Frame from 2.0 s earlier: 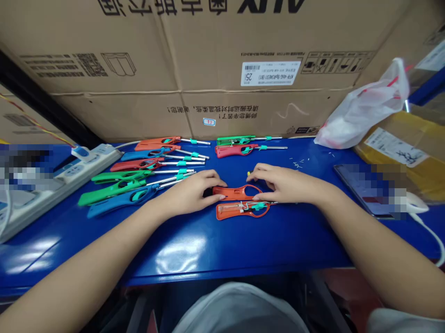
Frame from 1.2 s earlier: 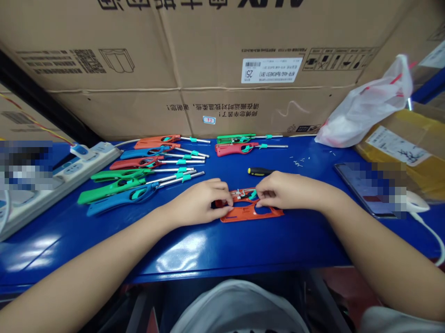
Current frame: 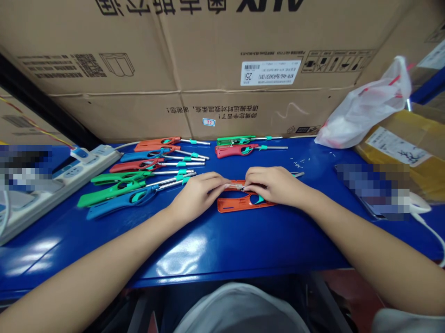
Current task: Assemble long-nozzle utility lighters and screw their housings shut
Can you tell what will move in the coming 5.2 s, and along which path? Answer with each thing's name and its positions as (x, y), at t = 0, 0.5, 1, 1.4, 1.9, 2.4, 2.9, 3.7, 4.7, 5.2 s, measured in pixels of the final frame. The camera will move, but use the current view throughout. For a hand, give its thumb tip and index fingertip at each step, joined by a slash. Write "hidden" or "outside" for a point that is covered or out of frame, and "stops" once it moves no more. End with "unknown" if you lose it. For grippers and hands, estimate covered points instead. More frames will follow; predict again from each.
metal lighter nozzle with wires: (297, 175) (298, 173) (272, 182) (254, 187) (255, 188) (270, 186) (270, 186) (249, 185) stops
yellow and black screwdriver: (251, 173) (251, 173) (251, 173) (251, 173) (251, 173) (261, 171) (253, 165) stops
left hand: (228, 185)/(234, 185) (230, 187)/(234, 187) (226, 185)/(229, 184) (226, 189)/(232, 187) (227, 191)/(233, 186) (227, 193)/(233, 186) (230, 194)/(236, 185) (234, 213)/(239, 203) stops
right hand: (247, 187)/(247, 191) (253, 186)/(256, 192) (255, 183)/(255, 186) (261, 182)/(258, 186) (264, 188)/(261, 188) (271, 176)/(269, 170) (262, 166)/(255, 162) (260, 186)/(258, 188) (254, 183)/(255, 183) (271, 200)/(270, 199)

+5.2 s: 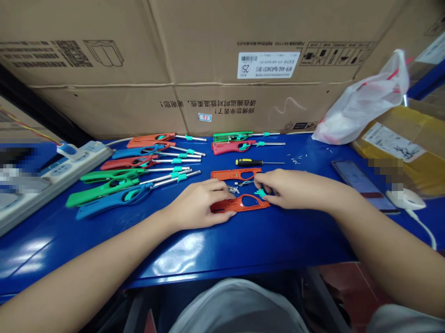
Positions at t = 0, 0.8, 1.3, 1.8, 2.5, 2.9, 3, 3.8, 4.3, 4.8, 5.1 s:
clear lighter fuel tank: (233, 190) (233, 190) (233, 190) (226, 184) (230, 185) (230, 182) stops
teal lighter trigger: (261, 193) (247, 196) (250, 201) (250, 201) (250, 201) (250, 201) (250, 201) (243, 196) stops
metal lighter nozzle with wires: (248, 182) (248, 182) (255, 180) (258, 185) (263, 192) (275, 194) (275, 197) (272, 192) (267, 190) (267, 190) (260, 192)
left hand: (232, 213)/(236, 203) (233, 211)/(238, 199) (232, 206)/(236, 196) (222, 185)/(228, 182) (236, 192)/(240, 189) (236, 196)/(241, 190) (236, 199)/(242, 193) (230, 193)/(237, 189) stops
right hand: (268, 197)/(267, 196) (257, 200)/(263, 205) (258, 180)/(255, 179) (258, 186)/(259, 187) (260, 200)/(255, 197) (275, 195)/(271, 197) (277, 196)/(274, 201) (267, 194)/(258, 200) (260, 191)/(252, 193) (257, 194)/(252, 191) (249, 196)/(249, 194)

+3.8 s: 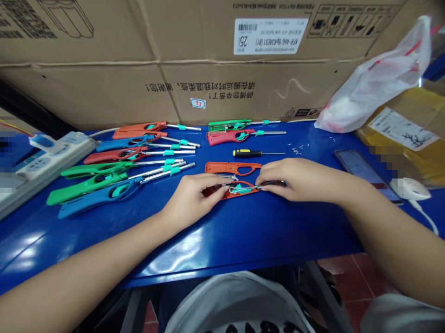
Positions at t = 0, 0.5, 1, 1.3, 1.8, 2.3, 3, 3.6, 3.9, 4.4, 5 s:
teal lighter trigger: (241, 190) (239, 188) (239, 188) (237, 188) (238, 188) (237, 187) (237, 188) (245, 172) (252, 175) stops
metal lighter nozzle with wires: (271, 185) (267, 183) (267, 183) (259, 185) (258, 185) (272, 179) (293, 171) (260, 183) (276, 175) (268, 190) (267, 188)
left hand: (227, 187)/(235, 183) (225, 185)/(232, 180) (225, 186)/(232, 181) (226, 186)/(233, 182) (226, 187)/(233, 182) (230, 183)/(233, 179) (231, 182)/(234, 179) (233, 196)/(239, 186) (230, 206)/(236, 183) (230, 200)/(235, 186) (228, 199)/(236, 183)
right hand: (266, 188)/(257, 193) (259, 184)/(250, 186) (255, 187)/(251, 184) (247, 190)/(247, 187) (249, 188)/(249, 190) (247, 192)/(246, 193) (248, 191)/(248, 192) (254, 172)/(257, 176) (266, 180)/(265, 177) (269, 192)/(269, 196) (265, 191)/(255, 193)

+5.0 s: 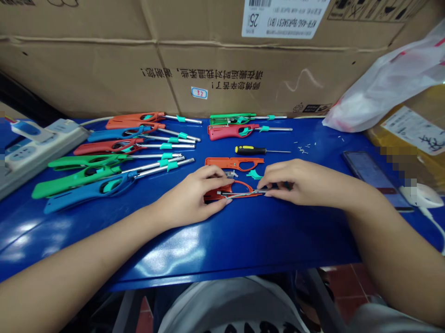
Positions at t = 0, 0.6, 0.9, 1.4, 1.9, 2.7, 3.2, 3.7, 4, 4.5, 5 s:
teal lighter trigger: (254, 174) (254, 174) (254, 174) (253, 175) (241, 182) stops
metal lighter nozzle with wires: (271, 190) (261, 191) (259, 190) (270, 189) (270, 189) hidden hidden (262, 189) (262, 190) (263, 190) hidden
left hand: (229, 199)/(237, 183) (229, 197)/(237, 184) (228, 198)/(238, 182) (221, 192)/(217, 191) (220, 196)/(226, 194) (226, 186)/(233, 185) (229, 188)/(234, 186) stops
right hand: (269, 193)/(257, 194) (269, 189)/(266, 197) (271, 188)/(273, 199) (263, 176)/(263, 177) (253, 184)/(251, 188) (254, 186)/(258, 191) (255, 185)/(248, 184) (255, 191)/(254, 191) (258, 193)/(256, 194) (254, 195)/(256, 196) (249, 186)/(247, 188)

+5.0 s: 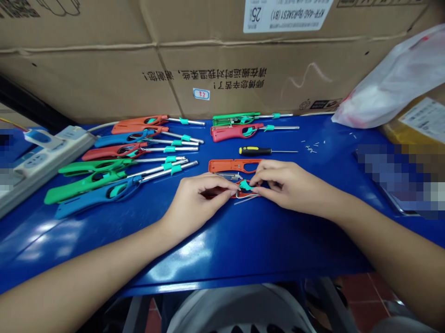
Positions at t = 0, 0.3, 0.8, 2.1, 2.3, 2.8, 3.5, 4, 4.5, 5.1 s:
metal lighter nozzle with wires: hidden hidden hidden (317, 180) (317, 181) (267, 190) (267, 189) (316, 180) stops
left hand: (237, 191)/(240, 190) (236, 191)/(239, 189) (237, 190)/(239, 188) (234, 187)/(236, 184) (233, 188)/(236, 186) (233, 189)/(240, 185) (233, 190)/(239, 186) (231, 185)/(237, 180) (232, 188)/(239, 180) (226, 203)/(246, 184)
right hand: (255, 189)/(252, 191) (261, 187)/(263, 194) (264, 191)/(263, 197) (257, 192)/(258, 195) (257, 191)/(256, 195) (260, 193)/(254, 193) (260, 195)/(254, 190) (253, 188)/(252, 194) stops

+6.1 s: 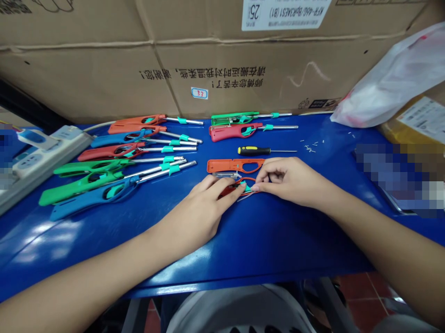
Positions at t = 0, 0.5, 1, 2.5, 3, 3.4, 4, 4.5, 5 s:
metal lighter nozzle with wires: hidden hidden (268, 187) (269, 186) (273, 190) (273, 190) (314, 177) stops
left hand: (221, 203)/(247, 188) (220, 203)/(246, 186) (221, 204)/(246, 189) (221, 199)/(246, 193) (221, 200)/(248, 193) (222, 200)/(248, 194) (227, 199)/(239, 195) (218, 177)/(220, 171) (222, 178)/(224, 175)
right hand: (250, 187)/(259, 188) (250, 187)/(258, 189) (262, 192)/(258, 190) (262, 190)/(258, 191) (263, 198)/(252, 200) (262, 196)/(254, 201) (257, 201)/(244, 199) (254, 201)/(248, 202) (252, 202)/(252, 202)

